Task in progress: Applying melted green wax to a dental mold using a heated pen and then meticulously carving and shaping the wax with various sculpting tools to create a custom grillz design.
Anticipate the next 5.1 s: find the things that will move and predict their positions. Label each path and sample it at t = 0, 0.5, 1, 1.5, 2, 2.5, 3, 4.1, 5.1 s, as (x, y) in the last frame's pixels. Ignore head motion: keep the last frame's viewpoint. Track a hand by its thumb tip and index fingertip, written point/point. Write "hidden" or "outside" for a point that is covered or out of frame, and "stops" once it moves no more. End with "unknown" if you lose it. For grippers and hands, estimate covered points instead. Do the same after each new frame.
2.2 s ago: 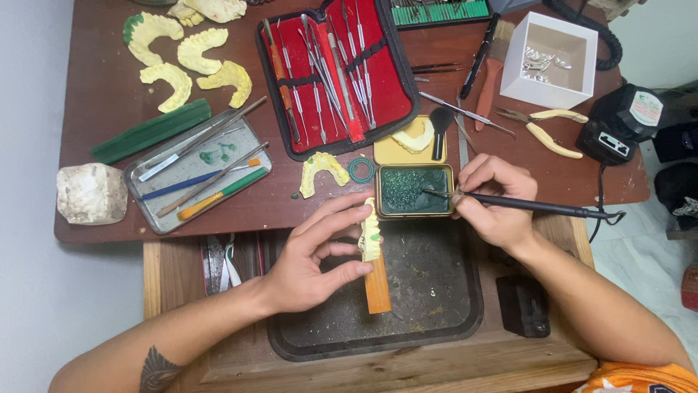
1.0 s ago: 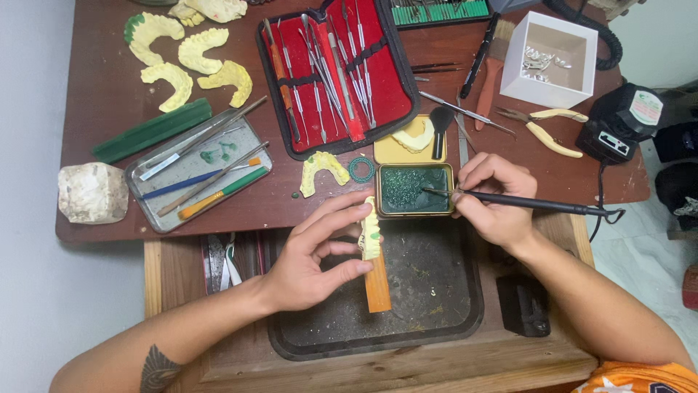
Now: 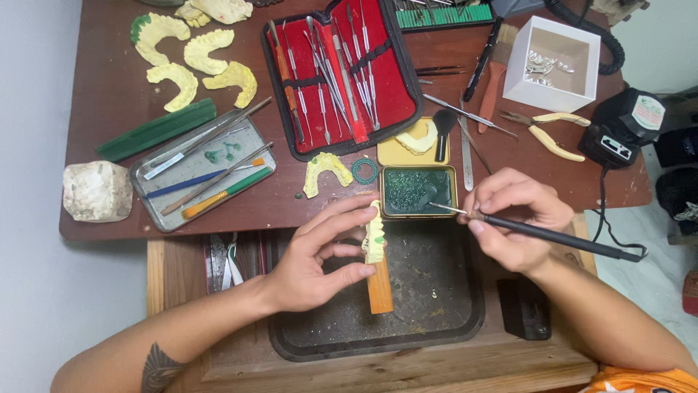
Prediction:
yellow dental mold with green wax spot: (374, 235) (376, 257) (375, 258) (366, 256) stops
black heated wax pen: (529, 230) (491, 239) (491, 245) (495, 251) (487, 252) stops
left hand: (375, 270)/(375, 212) (372, 287)/(389, 231) (369, 286)/(388, 229) (350, 269)/(388, 238) stops
right hand: (464, 221)/(480, 212) (439, 261)/(444, 241) (443, 267)/(453, 245) (444, 274)/(457, 250) (434, 269)/(448, 252) stops

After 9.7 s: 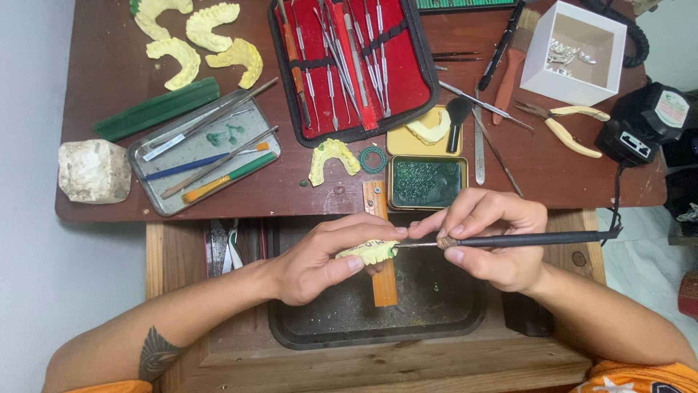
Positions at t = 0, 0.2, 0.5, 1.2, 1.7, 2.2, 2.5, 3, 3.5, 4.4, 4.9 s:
yellow dental mold with green wax spot: (370, 252) (369, 252) (370, 252) (370, 253) (379, 241) (367, 241) (366, 245) (359, 247) (373, 225) (381, 230) (382, 233)
black heated wax pen: (504, 240) (504, 241) (503, 241) (504, 240) (533, 223) (538, 217) (536, 216) (535, 211) (526, 189) (518, 194) (518, 194)
left hand: (359, 259)/(400, 233) (359, 259)/(401, 233) (359, 259)/(401, 233) (357, 259)/(400, 233) (374, 271)/(384, 203) (375, 263)/(359, 229) (373, 263)/(362, 246) (362, 261)/(361, 260) (379, 262)/(367, 203) (380, 269)/(381, 210) (381, 269)/(381, 217)
right hand: (446, 255)/(457, 241) (445, 258)/(457, 244) (443, 255)/(457, 241) (445, 255)/(457, 241) (488, 230)/(497, 213) (493, 225)/(503, 207) (492, 223)/(502, 207) (486, 217)/(501, 200) (465, 190)/(480, 180) (455, 186)/(466, 184) (456, 188)/(469, 182)

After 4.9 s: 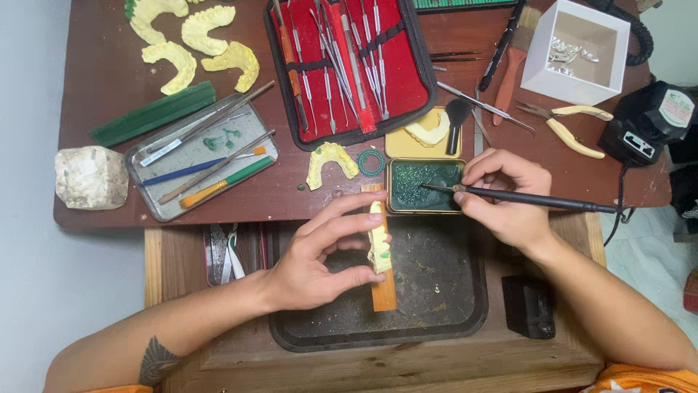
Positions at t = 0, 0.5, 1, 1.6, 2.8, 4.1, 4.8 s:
yellow dental mold with green wax spot: (380, 240) (371, 244) (370, 244) (367, 244) (367, 256) stops
left hand: (379, 276)/(378, 224) (380, 281)/(372, 217) (377, 272)/(360, 226) (378, 268)/(366, 227) (383, 268)/(375, 247) (376, 262)/(373, 235) (375, 263)/(374, 243)

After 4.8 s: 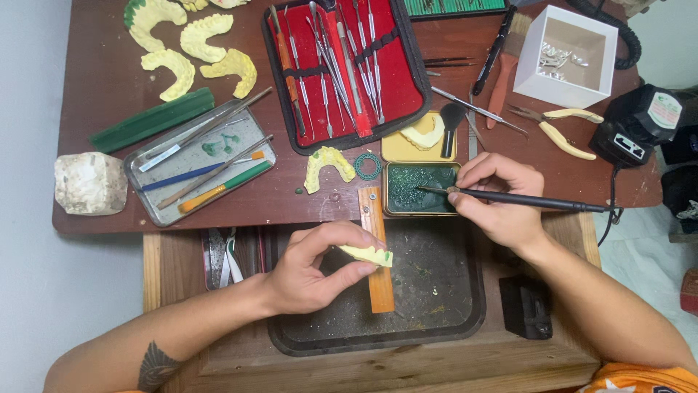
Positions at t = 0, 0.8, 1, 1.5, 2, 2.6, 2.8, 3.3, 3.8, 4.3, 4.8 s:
black heated wax pen: (511, 199) (512, 199) (512, 199) (513, 199) (499, 240) (484, 242) stops
right hand: (448, 192)/(461, 187) (448, 192)/(459, 187) (447, 193)/(460, 188) (448, 193)/(461, 186) (449, 260)/(453, 239) (441, 269)/(449, 244) (442, 266)/(452, 243) (439, 268)/(450, 245) (437, 270)/(448, 247) (438, 268)/(450, 247) (439, 263)/(451, 243)

